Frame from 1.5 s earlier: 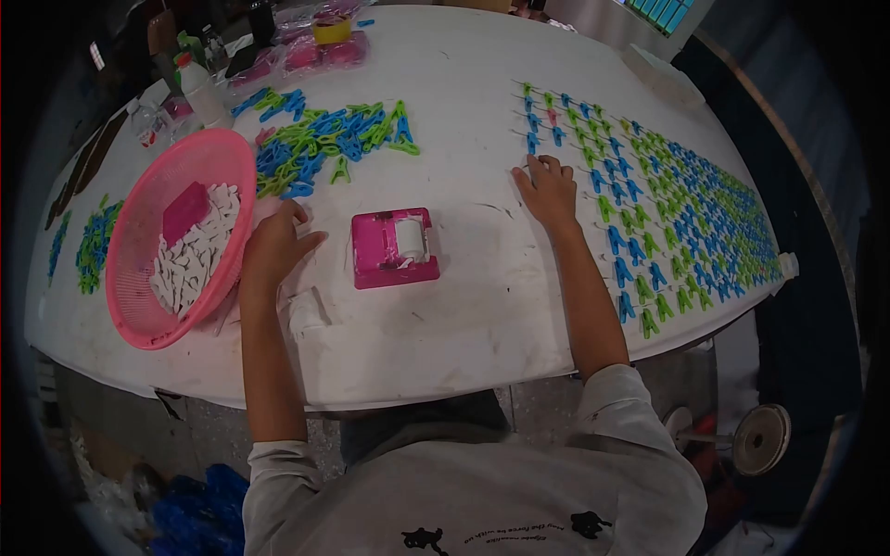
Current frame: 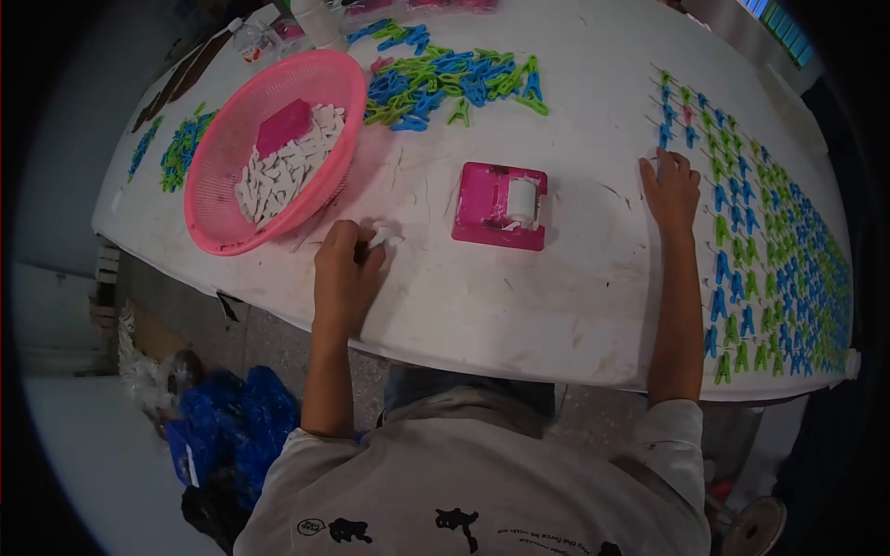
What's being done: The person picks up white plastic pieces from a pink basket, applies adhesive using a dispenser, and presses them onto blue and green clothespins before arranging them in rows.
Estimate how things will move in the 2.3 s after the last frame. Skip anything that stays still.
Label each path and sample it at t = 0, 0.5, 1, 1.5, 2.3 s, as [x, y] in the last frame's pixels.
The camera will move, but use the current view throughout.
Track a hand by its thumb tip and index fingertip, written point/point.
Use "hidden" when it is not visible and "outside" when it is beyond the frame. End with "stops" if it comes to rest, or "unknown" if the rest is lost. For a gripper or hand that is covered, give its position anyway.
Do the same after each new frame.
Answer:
small crumpled white piece: [382, 236] [408, 190] [411, 185] [434, 180] hidden
left hand: [380, 253]/[370, 239] [399, 197]/[398, 184] [411, 195]/[404, 186] [437, 184]/[439, 163] [413, 154]/[406, 148]

